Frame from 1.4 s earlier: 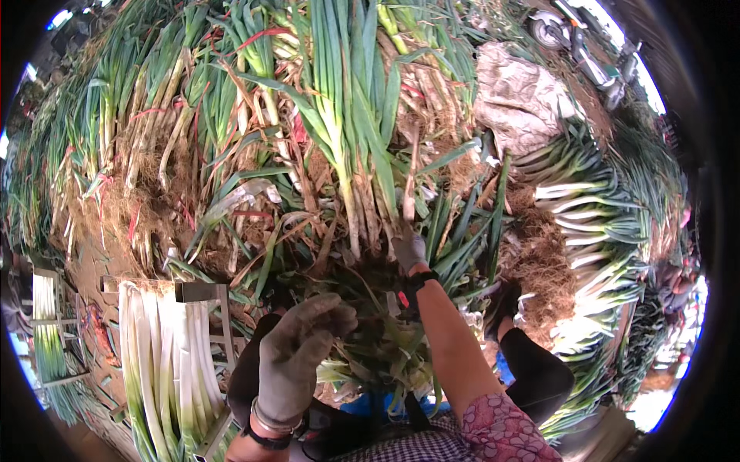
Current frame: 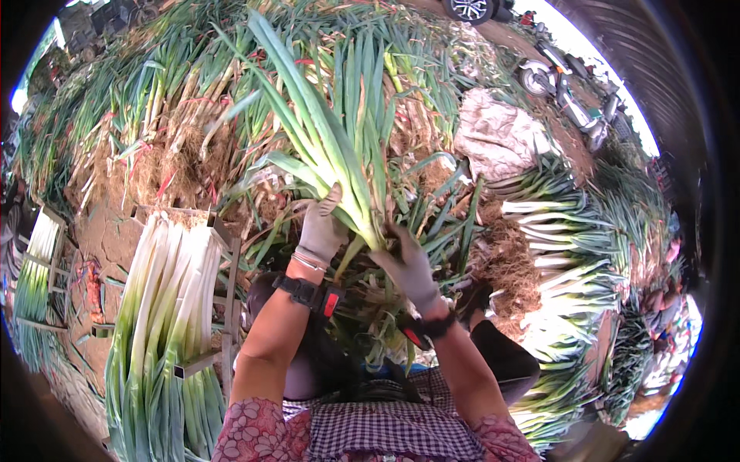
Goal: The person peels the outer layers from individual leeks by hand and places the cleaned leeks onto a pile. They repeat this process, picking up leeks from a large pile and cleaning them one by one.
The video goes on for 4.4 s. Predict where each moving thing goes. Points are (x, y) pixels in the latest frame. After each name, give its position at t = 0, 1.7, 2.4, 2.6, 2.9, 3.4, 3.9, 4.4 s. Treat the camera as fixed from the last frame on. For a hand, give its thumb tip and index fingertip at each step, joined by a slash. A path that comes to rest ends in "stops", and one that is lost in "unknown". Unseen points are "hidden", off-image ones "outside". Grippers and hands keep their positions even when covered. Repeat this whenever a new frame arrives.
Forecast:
leek with long green leaves: (345, 191) (359, 171) (347, 195) (320, 180) (331, 187) (343, 194) (338, 195) (340, 189)
left hand: (337, 190)/(351, 188) (354, 187)/(368, 185) (349, 195)/(360, 198) (325, 179)/(335, 182) (337, 188)/(345, 182) (348, 199)/(355, 192) (332, 194)/(343, 187) (332, 186)/(350, 187)
right hand: (373, 253)/(388, 228) (406, 289)/(402, 271) (354, 233)/(362, 208) (372, 284)/(373, 263) (390, 281)/(397, 253) (360, 223)/(368, 218) (364, 228)/(373, 227) (365, 228)/(366, 231)

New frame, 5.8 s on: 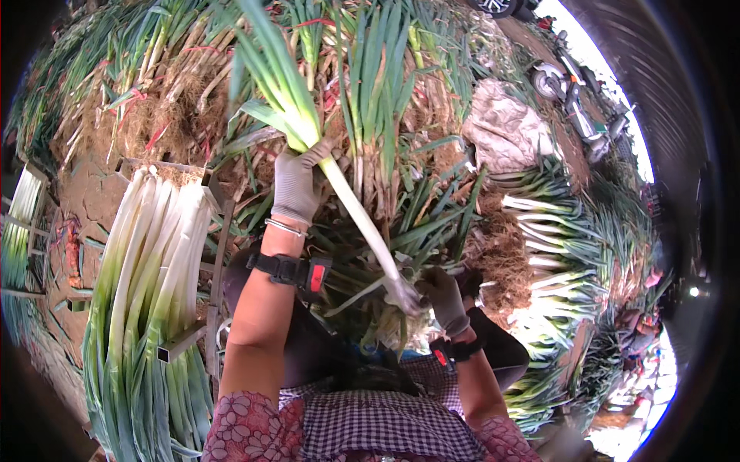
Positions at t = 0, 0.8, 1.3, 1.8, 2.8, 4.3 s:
leek with long green leaves: (314, 148) (321, 146) (322, 135) (316, 134) (324, 131) (600, 274)
left hand: (327, 143)/(324, 137) (338, 141)/(338, 142) (342, 129)/(336, 133) (336, 122)/(334, 126) (345, 121)/(345, 128) (594, 274)/(597, 260)
right hand: (413, 280)/(416, 270) (402, 295)/(392, 294) (366, 230)/(372, 213) (447, 316)/(458, 291) (417, 290)/(408, 281) (526, 377)/(537, 363)

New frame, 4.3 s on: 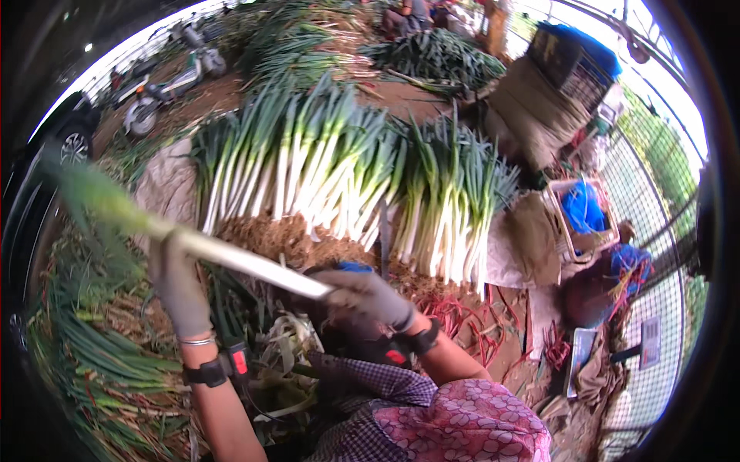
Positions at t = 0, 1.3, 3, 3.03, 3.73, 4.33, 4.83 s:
slender leek with drooping leaves: hidden (169, 389) (179, 396) (181, 399) (178, 415) (170, 393) (166, 408)
left hand: (173, 247)/(170, 226) (219, 391)/(220, 390) (157, 418)/(158, 403) (156, 418)/(157, 403) (155, 425)/(157, 418) (150, 427)/(143, 417) (150, 432)/(148, 429)
right hand: (330, 303)/(317, 278) (250, 337)/(242, 333) (225, 400)/(224, 390) (223, 403)/(219, 389) (205, 431)/(197, 419) (168, 417)/(165, 409) (227, 371)/(216, 362)

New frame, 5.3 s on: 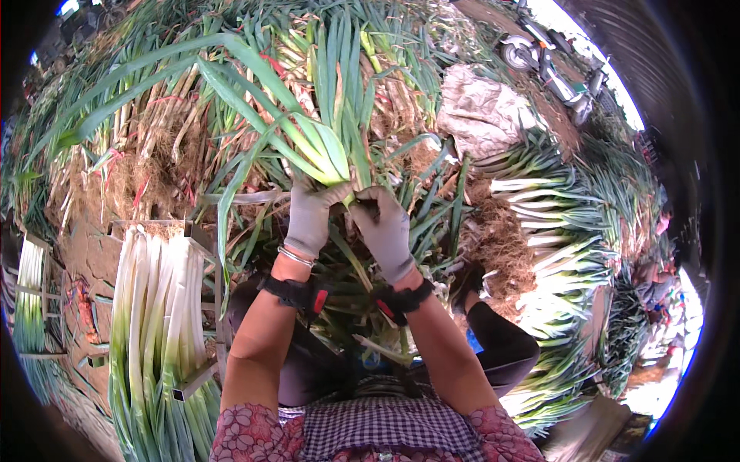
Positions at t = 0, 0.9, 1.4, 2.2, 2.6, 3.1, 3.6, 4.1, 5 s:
slender leek with drooping leaves: (338, 185) (319, 181) (306, 180) (316, 187) (308, 183) (299, 182) (346, 176) (349, 187) (319, 187)
left hand: (344, 180)/(339, 171) (319, 171)/(321, 168) (304, 170)/(305, 166) (325, 188)/(320, 182) (324, 192)/(320, 186) (294, 172)/(297, 172) (350, 189)/(341, 179) (362, 187)/(361, 180) (329, 168)/(341, 171)
right hand: (357, 209)/(366, 200) (374, 222)/(383, 218) (355, 223)/(362, 215) (357, 214)/(362, 209) (345, 219)/(350, 222) (418, 207)/(418, 203) (449, 203)/(452, 197) (398, 195)/(386, 200) (403, 264)/(402, 243)

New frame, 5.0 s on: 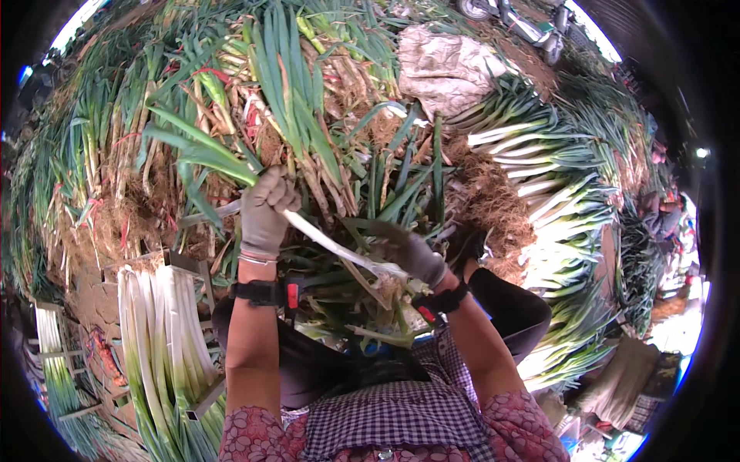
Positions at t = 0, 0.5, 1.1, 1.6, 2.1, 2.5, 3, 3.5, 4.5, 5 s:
slender leek with drooping leaves: (264, 194) (302, 210) (271, 177) (261, 179) (280, 164) (268, 167) (274, 168) (274, 172) (457, 170) (573, 359)
left hand: (269, 172)/(282, 172) (265, 177)/(278, 176) (258, 168)/(266, 168) (263, 162)/(269, 168) (318, 175)/(321, 169) (291, 169)/(300, 167) (300, 168)/(305, 166) (299, 167)/(301, 171) (389, 135)/(395, 139) (526, 266)/(527, 258)
right hand: (376, 248)/(371, 226) (336, 261)/(325, 254) (385, 244)/(399, 201) (409, 293)/(404, 261) (369, 226)/(374, 210) (369, 236)/(378, 221) (370, 232)/(379, 220) (359, 200)/(369, 195) (483, 264)/(494, 237) (516, 379)/(516, 375)

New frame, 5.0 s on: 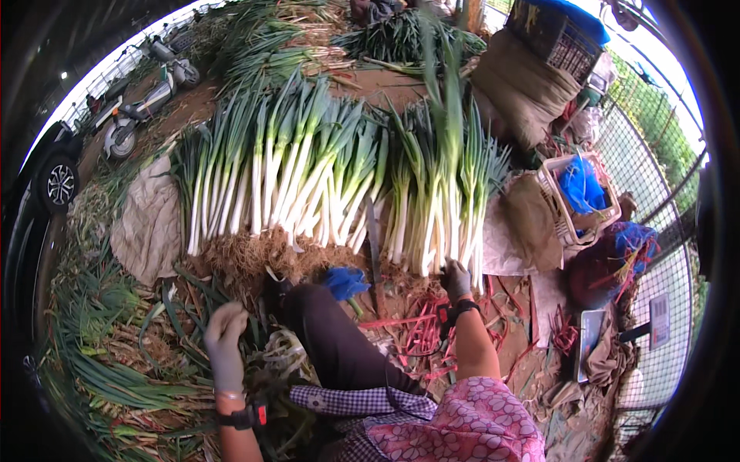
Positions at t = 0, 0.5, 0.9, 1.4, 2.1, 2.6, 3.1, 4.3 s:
leek with broad green leaves: hidden hidden (152, 408) (161, 394) (134, 433) (169, 453) (160, 454) (168, 448)
left hand: (235, 319)/(234, 309) (203, 408)/(202, 404) (185, 450)/(185, 442) outside (177, 443)/(179, 434) (178, 435)/(172, 427) (170, 447)/(162, 434) (168, 444)/(166, 428)
right hand: (448, 262)/(445, 259) (441, 234)/(449, 226) (203, 359)/(198, 359) (224, 387)/(212, 368) (212, 401)/(217, 399) (257, 411)/(245, 406) (186, 448)/(171, 432) (212, 442)/(200, 425)

